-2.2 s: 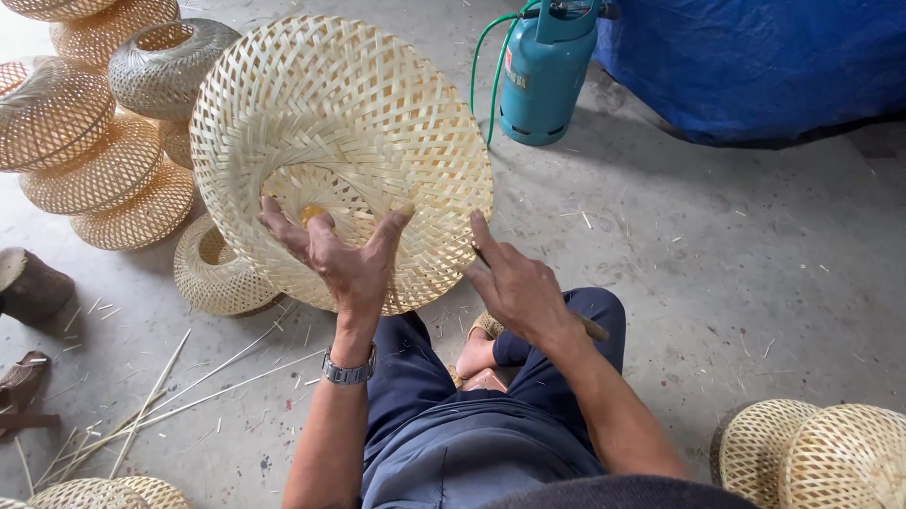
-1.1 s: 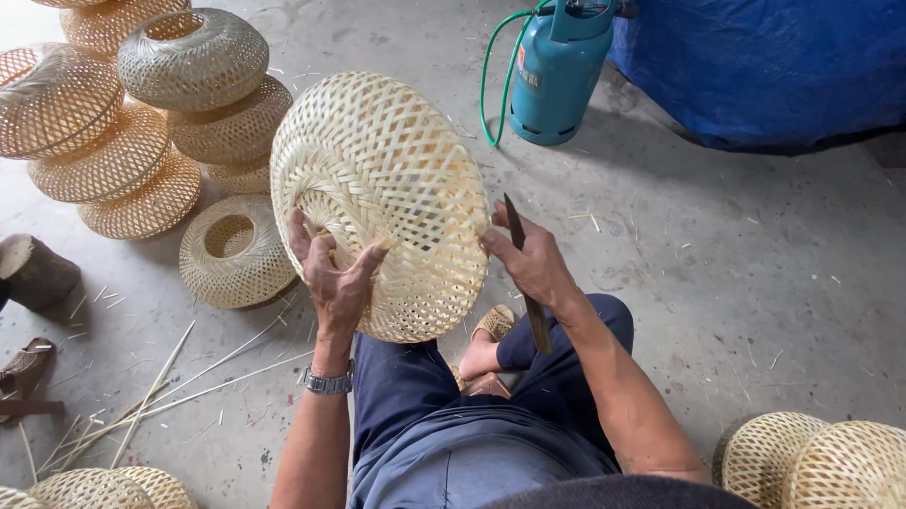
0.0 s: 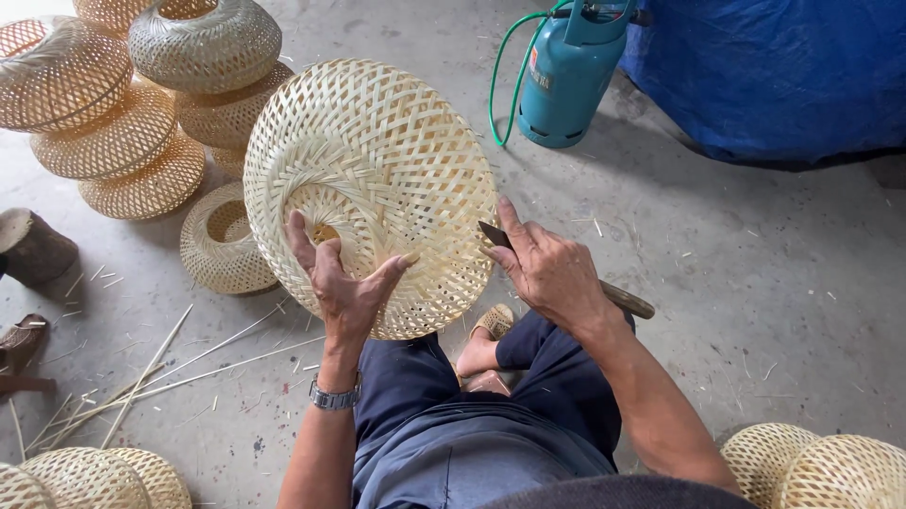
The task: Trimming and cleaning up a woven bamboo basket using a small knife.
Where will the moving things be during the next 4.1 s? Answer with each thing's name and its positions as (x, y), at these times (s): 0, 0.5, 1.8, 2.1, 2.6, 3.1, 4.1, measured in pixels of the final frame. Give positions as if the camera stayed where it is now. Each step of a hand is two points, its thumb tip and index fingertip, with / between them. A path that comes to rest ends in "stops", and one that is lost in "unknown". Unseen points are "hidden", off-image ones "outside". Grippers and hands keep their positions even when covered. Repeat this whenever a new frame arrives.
pale woven bamboo basket: (371, 198) (378, 199) (379, 218) (378, 203) (390, 206) (378, 192) (366, 184)
knife with wooden handle: (566, 271) (576, 270) (587, 284) (570, 294) (580, 275) (567, 286) (536, 276)
left hand: (410, 262)/(348, 247) (410, 265)/(351, 243) (424, 263)/(354, 239) (448, 248)/(366, 224) (420, 241)/(356, 232) (436, 244)/(360, 235) (437, 242)/(357, 235)
right hand: (492, 255)/(503, 195) (489, 257)/(472, 212) (513, 266)/(496, 229) (506, 263)/(500, 223) (544, 234)/(573, 181) (491, 257)/(506, 191) (490, 251)/(510, 188)

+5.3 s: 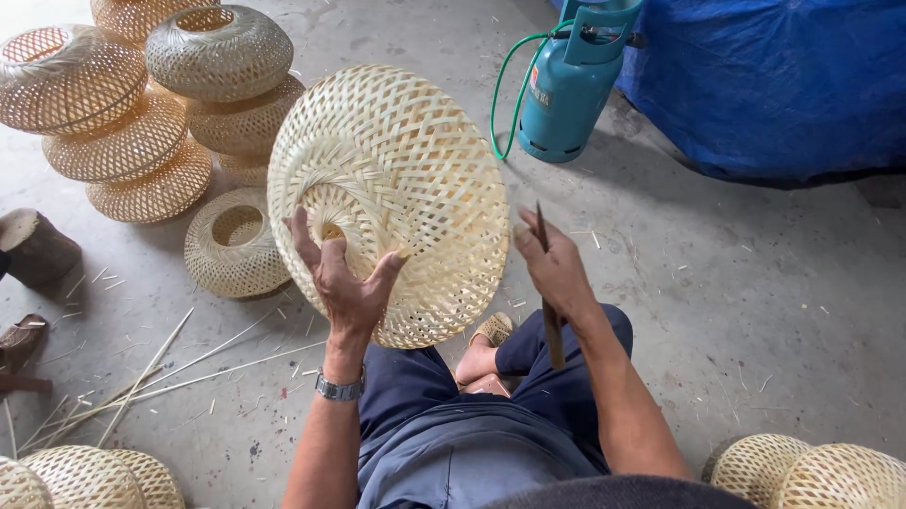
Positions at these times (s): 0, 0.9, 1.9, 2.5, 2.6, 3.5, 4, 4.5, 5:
pale woven bamboo basket: (388, 205) (382, 205) (375, 196) (389, 200) (380, 195) (303, 146) (293, 161) (338, 181) (380, 205)
knife with wooden handle: (549, 286) (538, 277) (531, 308) (557, 278) (549, 280) (542, 277) (534, 275) (573, 288) (566, 308)
left hand: (404, 253)/(353, 249) (398, 264)/(350, 250) (398, 255)/(350, 245) (403, 254)/(362, 249) (408, 256)/(360, 251) (419, 266)/(343, 253) (427, 272)/(352, 262) (394, 261)/(336, 269) (368, 258)/(347, 247)
right hand: (523, 230)/(529, 211) (491, 243)/(509, 202) (495, 273)/(505, 232) (531, 239)/(538, 200) (516, 245)/(525, 203) (501, 240)/(517, 193) (490, 241)/(496, 203) (551, 225)/(558, 196) (546, 238)/(554, 210)

